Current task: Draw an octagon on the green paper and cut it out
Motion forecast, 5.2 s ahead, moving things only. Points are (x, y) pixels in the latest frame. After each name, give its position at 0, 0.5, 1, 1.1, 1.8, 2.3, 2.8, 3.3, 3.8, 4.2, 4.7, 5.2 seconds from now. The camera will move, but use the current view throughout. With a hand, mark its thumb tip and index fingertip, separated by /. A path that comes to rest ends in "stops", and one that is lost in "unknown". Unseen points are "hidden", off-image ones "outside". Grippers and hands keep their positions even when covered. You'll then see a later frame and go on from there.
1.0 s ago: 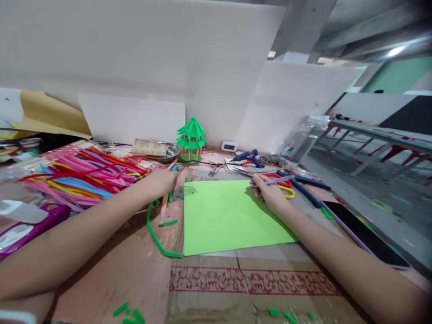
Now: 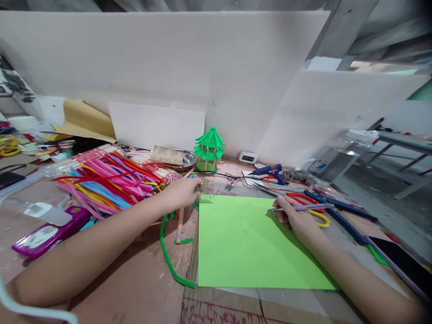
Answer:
green paper sheet: (250, 239) (250, 239) (250, 239) (250, 239) (250, 239) (250, 243) (260, 263) (256, 271) stops
light purple pen: (302, 208) (302, 208) (300, 237) (289, 248) (279, 232) (266, 217) (276, 229) (284, 238) (291, 253) (282, 247) (280, 248) (283, 238)
clear triangle ruler: hidden hidden (243, 214) (249, 217) (250, 237) (244, 235) (247, 244) (253, 235) (252, 232) (252, 237) (252, 238) (256, 228)
left hand: (200, 194)/(198, 187) (186, 157)/(183, 151) (240, 224)/(237, 213) (244, 226)/(239, 216) (242, 258)/(248, 246) (239, 261)/(248, 247) (242, 268)/(248, 258) (258, 268)/(258, 249) (263, 266)/(255, 246) (250, 250)/(247, 238) (252, 255)/(248, 239) (242, 219)/(244, 219)
right hand: (275, 195)/(275, 208) (275, 196)/(274, 209) (263, 210)/(258, 207) (258, 218)/(255, 213) (257, 222)/(263, 227) (257, 213)/(260, 206) (272, 228)/(270, 220) (265, 222)/(276, 225) (269, 240)/(273, 244) (264, 252)/(269, 241) (259, 244)/(265, 238) (270, 226)/(276, 228)

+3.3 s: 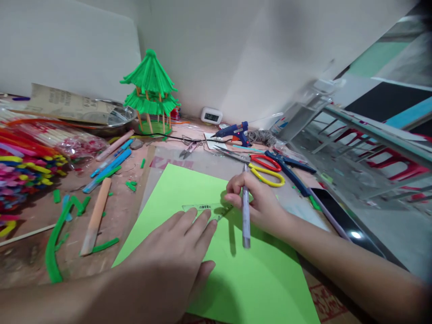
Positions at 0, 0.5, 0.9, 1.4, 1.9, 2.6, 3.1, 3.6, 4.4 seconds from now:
light purple pen: (246, 211) (253, 230) (242, 222) (239, 222) (243, 210) (238, 222) stops
clear triangle ruler: (209, 212) (209, 208) (208, 215) (209, 216) (214, 204) (215, 214) (213, 210) stops
left hand: (212, 255)/(215, 225) (219, 251)/(212, 224) (205, 231)/(202, 215) (207, 236)/(204, 217) (194, 197)/(199, 195) (202, 252)/(210, 229) (196, 246)/(211, 225) (201, 242)/(210, 223) (195, 243)/(209, 226)
right hand: (224, 195)/(237, 196) (227, 217)/(232, 220) (221, 233)/(227, 217) (217, 221)/(223, 213) (231, 197)/(237, 199) (221, 221)/(227, 212) (221, 214)/(227, 209) stops

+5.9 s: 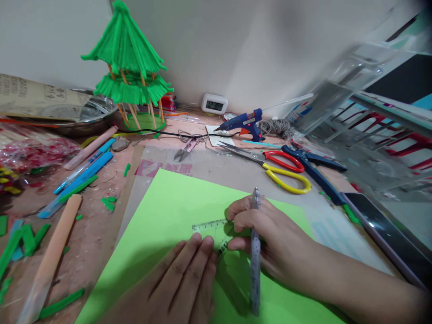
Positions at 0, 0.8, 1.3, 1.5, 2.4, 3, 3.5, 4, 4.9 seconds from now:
light purple pen: (255, 252) (255, 250) (256, 251) (256, 251) (255, 251) (255, 251) (256, 252) (356, 270) (241, 189)
clear triangle ruler: (219, 232) (219, 233) (218, 233) (217, 234) (218, 234) (218, 233) (218, 233) (218, 235) (218, 241)
left hand: (200, 294)/(213, 265) (195, 293)/(214, 266) (195, 293)/(215, 259) (192, 297)/(214, 263) (191, 298)/(212, 265) (198, 290)/(215, 257) (194, 296)/(213, 260) (199, 296)/(215, 260) (191, 299)/(217, 260)
right hand: (229, 243)/(236, 237) (228, 244)/(236, 237) (228, 243)/(236, 237) (228, 244)/(237, 238) (228, 244)/(236, 236) (227, 245)/(236, 236) (229, 245)/(236, 236) (277, 256)/(247, 221) (187, 207)/(210, 212)

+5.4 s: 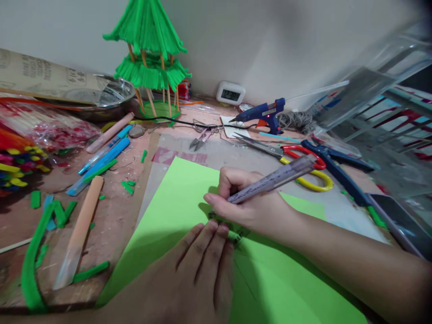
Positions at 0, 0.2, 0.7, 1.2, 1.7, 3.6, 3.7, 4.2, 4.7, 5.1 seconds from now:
green paper sheet: (231, 248) (231, 248) (231, 248) (231, 248) (231, 248) (228, 238) (228, 238) (226, 257) (217, 244) (217, 244)
light purple pen: (267, 183) (269, 183) (281, 182) (280, 179) (277, 178) (285, 279) (281, 286) (283, 316) (301, 231) (350, 295)
clear triangle ruler: (234, 231) (234, 232) (235, 230) (235, 229) (235, 229) (219, 227) (216, 228) (223, 267) (240, 259) (235, 238)
right hand: (203, 200)/(228, 204) (209, 197)/(232, 204) (224, 196)/(246, 204) (232, 195)/(253, 200) (233, 192)/(255, 197) (263, 246)/(261, 263) (255, 254)/(255, 264) (246, 296)/(257, 287) (256, 196)/(268, 199) (281, 258)/(290, 246)

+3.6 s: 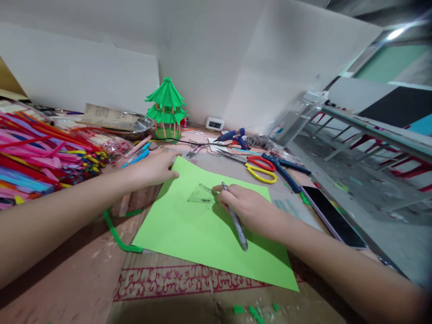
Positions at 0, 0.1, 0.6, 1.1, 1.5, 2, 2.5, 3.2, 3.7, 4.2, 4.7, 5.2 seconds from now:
green paper sheet: (213, 219) (213, 220) (212, 235) (206, 227) stops
light purple pen: (235, 217) (233, 220) (231, 230) (243, 194) (248, 203) (237, 214) (237, 208) (237, 204) stops
clear triangle ruler: (202, 194) (200, 195) (203, 212) (216, 218) (211, 203) (211, 200) (213, 197) stops
left hand: (184, 171)/(184, 161) (186, 169)/(185, 161) (222, 172)/(225, 163) (195, 216)/(206, 207) (188, 206)/(200, 210) (199, 219)/(210, 210) (200, 215)/(212, 208) (197, 217)/(206, 216) (198, 219)/(207, 216) (198, 223)/(207, 218) (201, 222)/(209, 216) (201, 219)/(210, 215)
right hand: (224, 202)/(224, 211) (220, 206)/(221, 212) (215, 226)/(219, 217) (222, 178)/(230, 181) (226, 196)/(232, 194) (221, 198)/(220, 213) (221, 193)/(222, 207) (221, 189)/(219, 203) (222, 190)/(222, 204) (223, 190)/(224, 203) (222, 191)/(222, 205) (222, 189)/(223, 207)

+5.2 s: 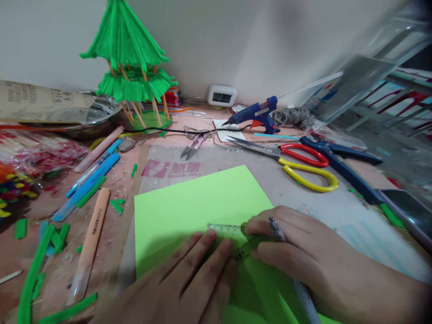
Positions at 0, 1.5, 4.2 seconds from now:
light purple pen: (295, 274) (298, 282) (318, 298)
left hand: (215, 296)/(230, 272) (214, 288)/(229, 266) (218, 293)/(230, 257)
right hand: (256, 239)/(254, 256) (266, 257)/(258, 261) (259, 255)/(245, 251)

